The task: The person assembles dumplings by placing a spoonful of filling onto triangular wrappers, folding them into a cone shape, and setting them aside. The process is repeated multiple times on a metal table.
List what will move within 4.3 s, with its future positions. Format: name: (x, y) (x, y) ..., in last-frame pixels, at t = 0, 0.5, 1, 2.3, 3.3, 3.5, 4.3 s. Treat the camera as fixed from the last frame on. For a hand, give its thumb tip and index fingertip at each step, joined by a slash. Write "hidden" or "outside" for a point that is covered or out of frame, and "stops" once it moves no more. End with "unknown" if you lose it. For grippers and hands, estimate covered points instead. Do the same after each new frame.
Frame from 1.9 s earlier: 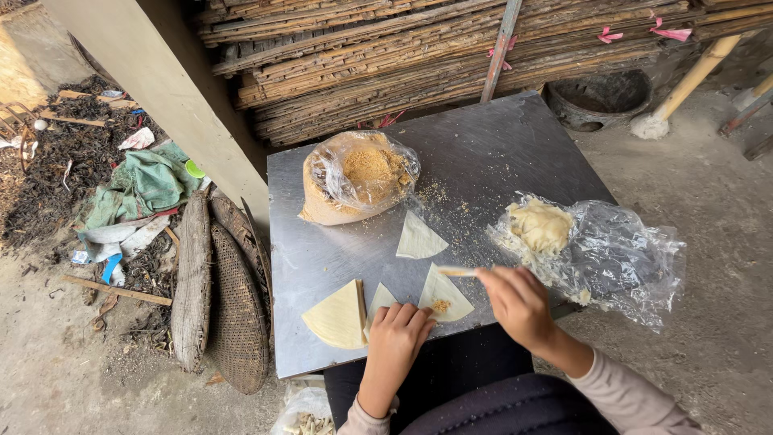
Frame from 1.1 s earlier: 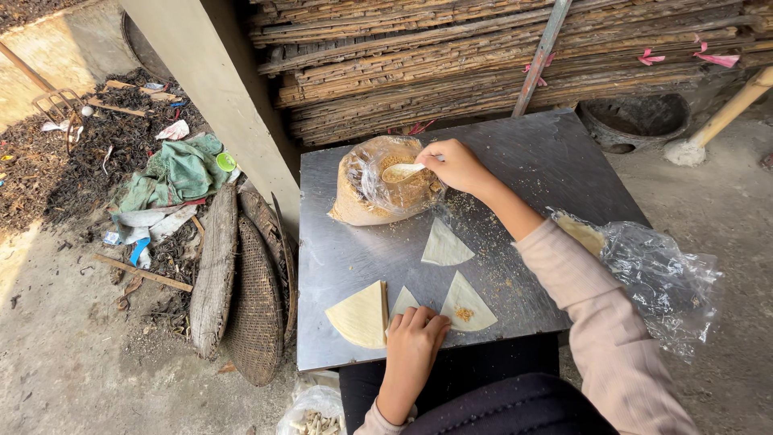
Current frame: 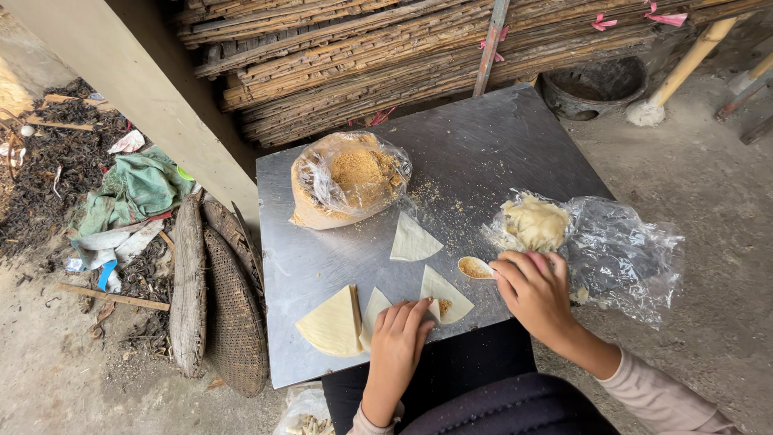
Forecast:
triangular wrapper with filling: (443, 298) (436, 295) (431, 288) (430, 282) (432, 291) (431, 288) (438, 275)
left hand: (431, 322)/(427, 299) (440, 327)/(436, 316) (429, 300)/(426, 294) (427, 296)/(425, 290) (431, 301)/(427, 289) (431, 298)/(425, 283) (432, 287)/(426, 265)
right hand: (499, 279)/(498, 266) (459, 320)/(455, 302) (439, 299)/(443, 293) (446, 300)/(436, 284) (444, 304)/(438, 281) (449, 299)/(435, 283) (458, 282)/(461, 258)

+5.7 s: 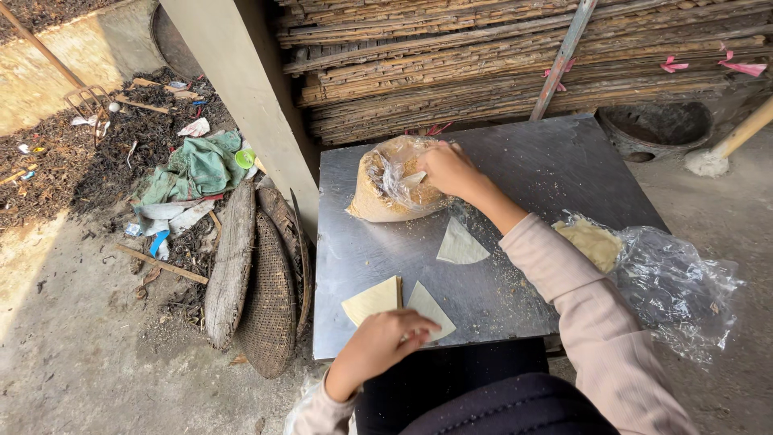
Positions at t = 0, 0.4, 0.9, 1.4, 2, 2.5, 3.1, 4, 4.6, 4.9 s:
white plastic spoon: (414, 178) (468, 181) (519, 250) (498, 239) (487, 243) (492, 235) (531, 232) stops
left hand: (425, 338)/(434, 332) (446, 266)/(451, 257) (452, 253)/(450, 248) (455, 263)/(454, 254) (453, 263)/(447, 260) (454, 261)/(453, 252) (456, 269)/(462, 255) (455, 249)/(457, 243) stops
right hand: (431, 167)/(420, 170) (489, 173)/(480, 175) (538, 245)/(528, 242) (515, 237)/(506, 234) (503, 244)/(496, 232) (511, 237)/(505, 232) (481, 273)/(476, 254) (469, 252)/(469, 250) (473, 250)/(468, 246) (472, 246)/(466, 242)

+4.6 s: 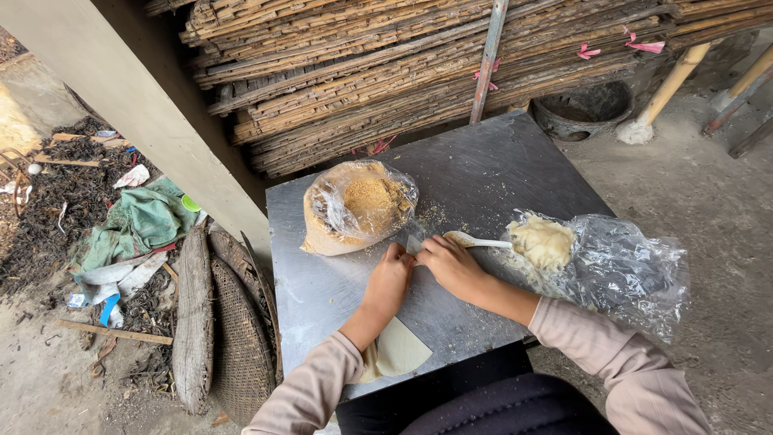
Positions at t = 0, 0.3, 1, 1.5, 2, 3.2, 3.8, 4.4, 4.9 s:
triangular wrapper: (413, 248) (413, 248) (412, 247) (412, 249) (406, 244) (409, 242) (408, 232) (384, 320) hidden
left hand: (410, 267)/(412, 263) (411, 266)/(410, 263) (412, 260)/(409, 254) (409, 260)/(405, 248) (408, 264)/(405, 246) (403, 273)/(404, 253) (395, 273)/(394, 258) (379, 340)/(378, 322) outside
right hand: (430, 264)/(424, 261) (428, 261)/(422, 258) (427, 255)/(416, 251) (421, 251)/(412, 243) (422, 243)/(409, 235) (433, 244)/(414, 236) (419, 240)/(414, 225) (398, 325)/(391, 319) (395, 372)/(386, 363)

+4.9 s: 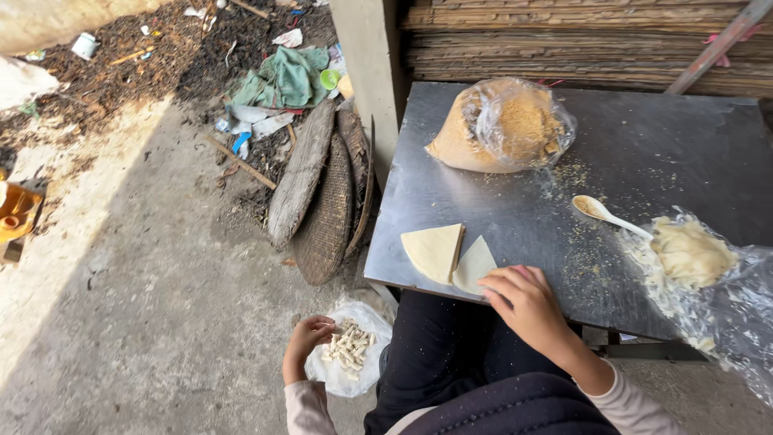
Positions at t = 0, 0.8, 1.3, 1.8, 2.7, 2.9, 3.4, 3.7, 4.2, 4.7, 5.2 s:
triangular wrapper: (475, 267) (462, 301) (468, 297) (444, 263) (532, 193) (539, 196) (575, 210) stops
triangular wrapper: hidden hidden hidden hidden hidden hidden (464, 235) (475, 235) (557, 192) (599, 231) (632, 239)
left hand: (338, 321)/(338, 317) (361, 359)/(357, 359) (355, 342)/(350, 336) (337, 332)/(331, 324) (439, 237)/(437, 232) (430, 208)/(427, 206) (448, 206)/(449, 207) (446, 213)/(448, 210) (441, 219)/(438, 207) (534, 235)/(542, 219) (551, 214)/(546, 208)
right hand: (487, 294)/(482, 282) (491, 312)/(487, 300) (498, 315)/(498, 305) (441, 291)/(444, 284) (528, 213)/(530, 195) (524, 218)/(526, 201) (478, 252)/(478, 214) (503, 244)/(500, 232) (566, 213)/(563, 202) (604, 237)/(603, 238) (645, 255)/(643, 252)

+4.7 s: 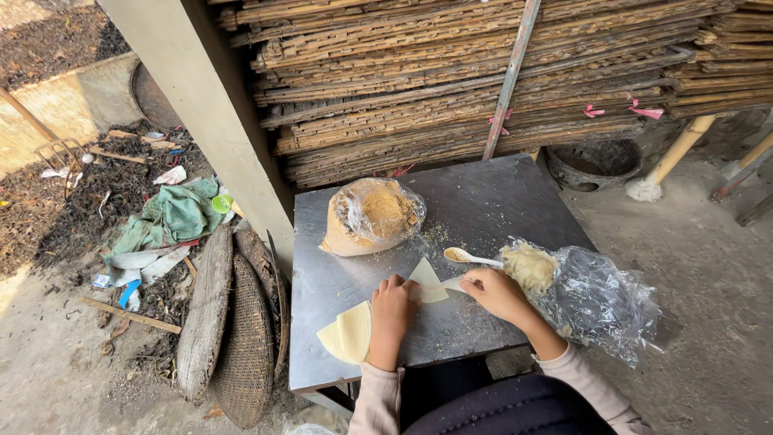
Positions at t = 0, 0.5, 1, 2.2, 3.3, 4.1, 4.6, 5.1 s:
triangular wrapper: (455, 284) (480, 284) (433, 280) (438, 290) stops
triangular wrapper: hidden hidden hidden (357, 317) (421, 316) (469, 306) (440, 320) (441, 326)
left hand: (416, 301)/(417, 286) (424, 280)/(419, 276) (424, 301)/(411, 271) (391, 336)/(378, 319) (421, 311)/(421, 314) (365, 325)/(346, 314) (437, 316)/(435, 314) (427, 315)/(433, 318)
right hand: (463, 287)/(464, 287) (493, 292)/(493, 290) (457, 285)/(450, 280) (474, 307)/(463, 287) (453, 310)/(448, 312) (478, 300)/(470, 302) (449, 319)/(444, 313) (454, 332)/(456, 326)

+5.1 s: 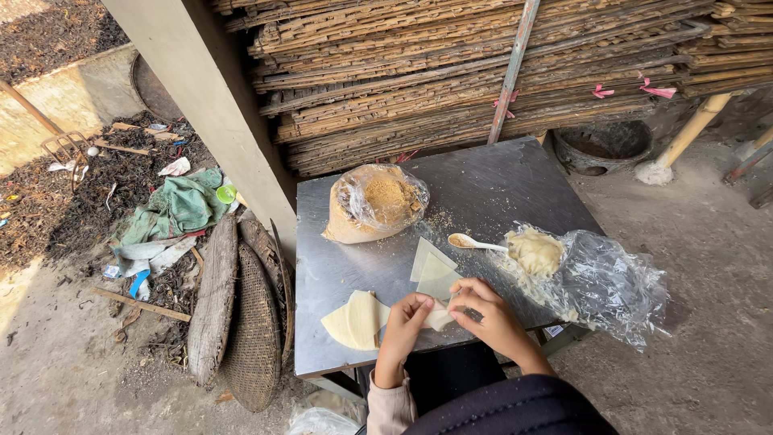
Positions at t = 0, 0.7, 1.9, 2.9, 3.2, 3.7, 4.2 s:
triangular wrapper: (440, 313) (433, 286) stops
triangular wrapper: hidden (365, 298) (444, 298) (443, 317) stops
triangular wrapper: (366, 314) (366, 314) (366, 314) (364, 320) (360, 324) (454, 339) (437, 349)
left hand: (427, 302)/(433, 305) (362, 288)/(363, 286) (429, 302)/(429, 295) (368, 340)/(365, 332) (360, 329)/(354, 330) (433, 338)/(435, 337) (444, 360)/(437, 346)
right hand: (452, 318)/(454, 312) (441, 289)/(432, 280) (462, 297)/(455, 287) (484, 330)/(477, 313) (463, 348)/(455, 333) (440, 360)/(442, 345) (445, 352)/(440, 348)

